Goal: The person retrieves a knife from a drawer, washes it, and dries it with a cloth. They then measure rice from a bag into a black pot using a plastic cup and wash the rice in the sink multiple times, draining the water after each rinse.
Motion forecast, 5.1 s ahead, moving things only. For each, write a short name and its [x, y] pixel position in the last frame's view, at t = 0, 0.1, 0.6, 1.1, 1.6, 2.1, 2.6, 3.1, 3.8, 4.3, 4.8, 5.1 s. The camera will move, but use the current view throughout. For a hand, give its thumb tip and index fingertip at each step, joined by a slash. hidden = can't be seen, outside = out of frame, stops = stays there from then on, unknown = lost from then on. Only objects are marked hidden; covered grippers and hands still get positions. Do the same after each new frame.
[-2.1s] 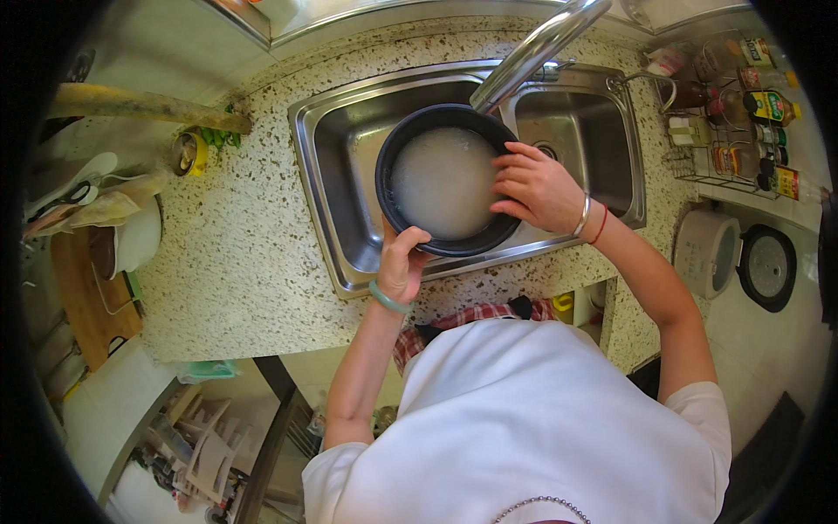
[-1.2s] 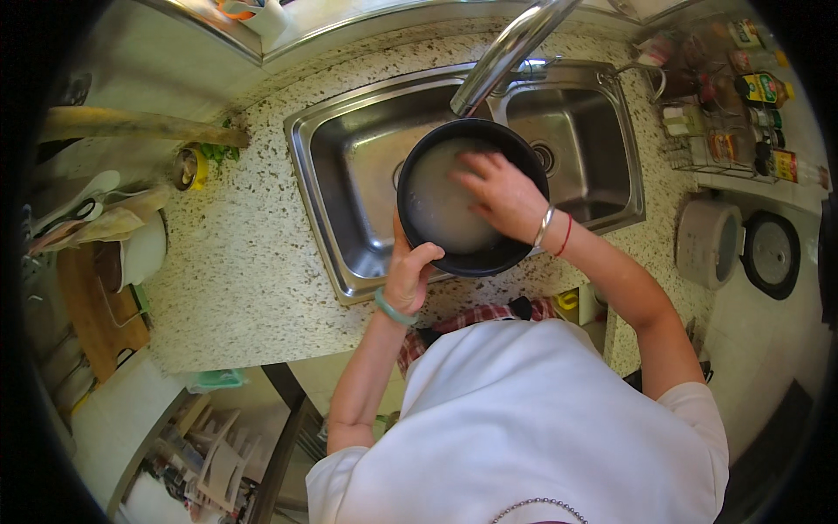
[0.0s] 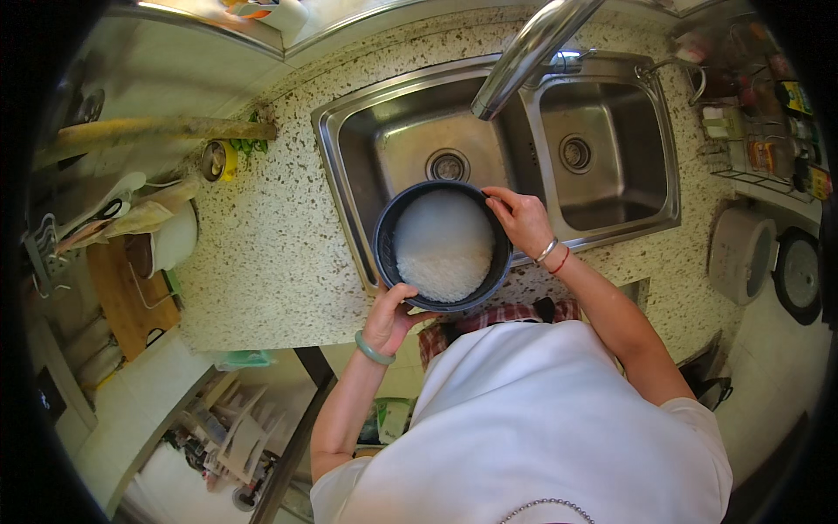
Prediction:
left hand: [412, 288]/[418, 270] [413, 288]/[422, 275] [416, 287]/[421, 281] [416, 288]/[423, 281] [414, 287]/[421, 283] [414, 286]/[422, 282] [413, 286]/[423, 283] [414, 283]/[424, 282] [412, 275]/[423, 280] [413, 271]/[421, 275] [410, 266]/[419, 274] [407, 264]/[418, 273]

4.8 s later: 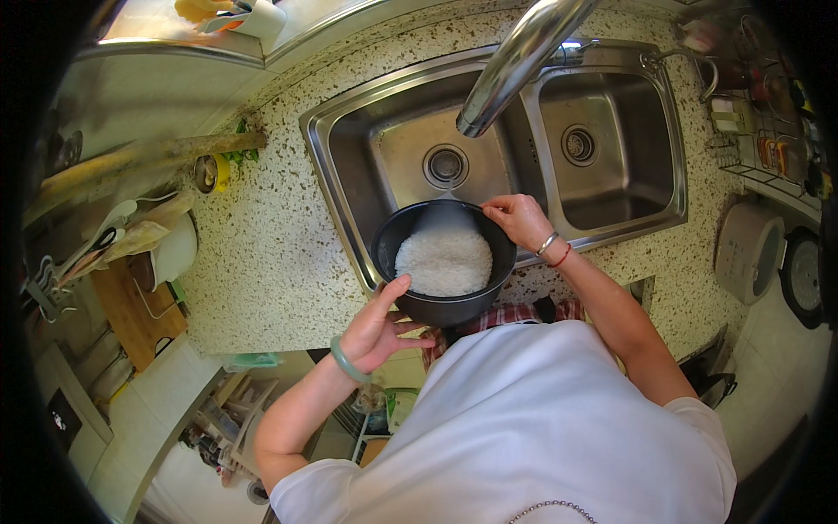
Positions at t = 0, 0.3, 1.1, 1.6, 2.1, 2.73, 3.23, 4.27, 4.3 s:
black pot with rice: [443, 263] [443, 262] [438, 265] [435, 266] [430, 256] [489, 253] [482, 270] [503, 274] [500, 273]
left hand: [405, 279]/[417, 281] [403, 276]/[416, 281] [400, 271]/[409, 281] [395, 271]/[403, 281] [392, 284]/[401, 276] [459, 312]/[434, 257] [453, 341]/[414, 276] [463, 340]/[438, 273] [462, 339]/[439, 273]
right hand: [486, 208]/[486, 207] [486, 209]/[486, 208] [482, 216]/[482, 214] [478, 219]/[478, 217] [482, 209]/[480, 205] [584, 210]/[580, 188] [488, 231]/[457, 216] [462, 314]/[454, 301] [467, 319]/[456, 307]

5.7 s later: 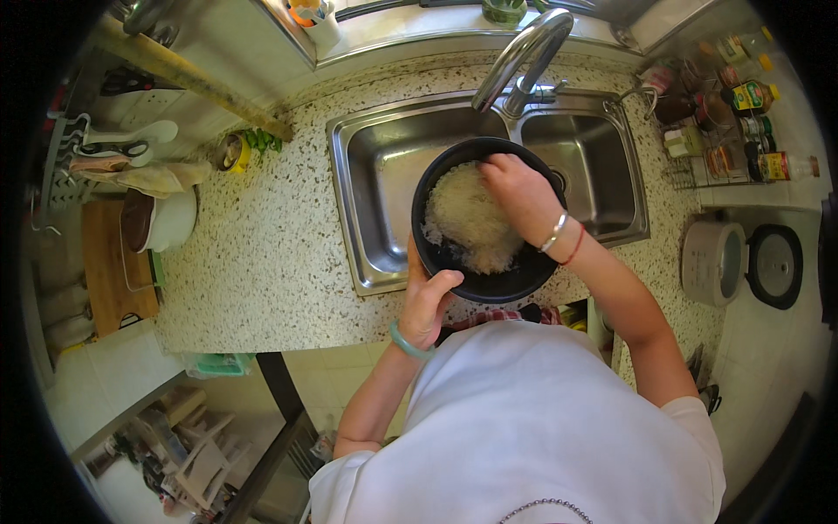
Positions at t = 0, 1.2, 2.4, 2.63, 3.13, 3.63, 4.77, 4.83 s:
black pot with rice: [488, 220] [479, 195] [470, 169] [470, 172] [468, 174] [466, 171] [469, 177] [470, 177]
left hand: [458, 277]/[432, 225] [456, 246]/[428, 208] [448, 216]/[426, 187] [447, 220]/[423, 189] [444, 222]/[422, 192] [443, 221]/[428, 193] [447, 226]/[432, 198] [447, 225]/[433, 198]
right hand: [485, 185]/[482, 177] [495, 187]/[490, 184] [529, 112]/[530, 130] [522, 123]/[530, 136] [517, 128]/[526, 137] [557, 102]/[553, 103] [561, 92]/[565, 85] [561, 93]/[564, 84]

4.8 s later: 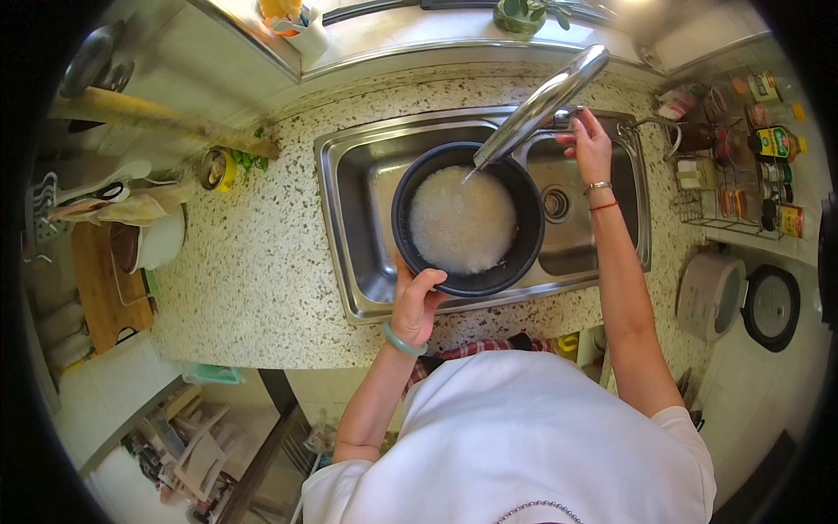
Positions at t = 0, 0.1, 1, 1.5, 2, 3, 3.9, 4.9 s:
black pot with rice: [467, 219] [469, 219] [507, 266] [527, 271] [493, 267] [470, 195] [469, 197] [502, 263]
left hand: [441, 274]/[427, 238] [441, 273]/[428, 238] [454, 320]/[447, 267] [468, 318]/[468, 277] [447, 320]/[441, 273] [437, 251]/[428, 217] [436, 253]/[429, 220] [451, 317]/[450, 274]
right hand: [576, 118]/[581, 107] [576, 120]/[580, 107] [588, 220]/[586, 217] [610, 227]/[607, 225] [566, 218]/[563, 219] [577, 104]/[580, 121] [582, 106]/[580, 120] [587, 227]/[590, 215]

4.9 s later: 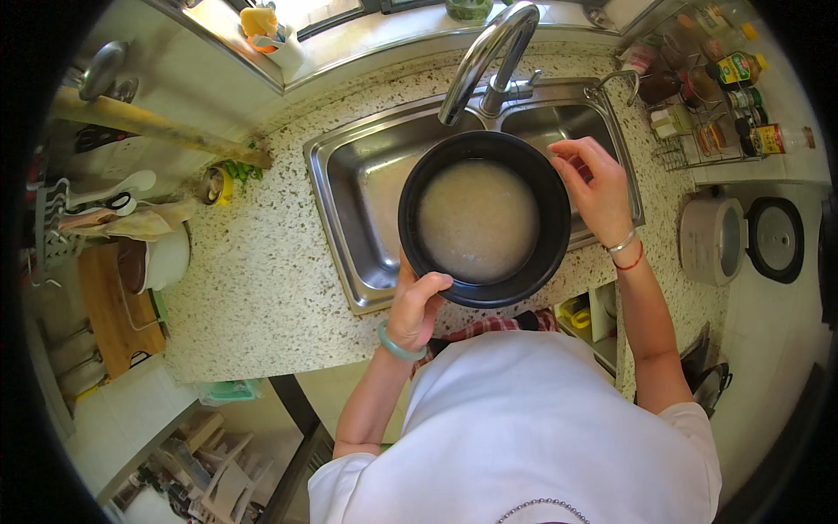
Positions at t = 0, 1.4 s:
black pot with rice: [484, 219] [498, 249]
left hand: [444, 278]/[438, 239] [453, 304]/[437, 244]
right hand: [555, 166]/[556, 155] [482, 269]/[473, 268]

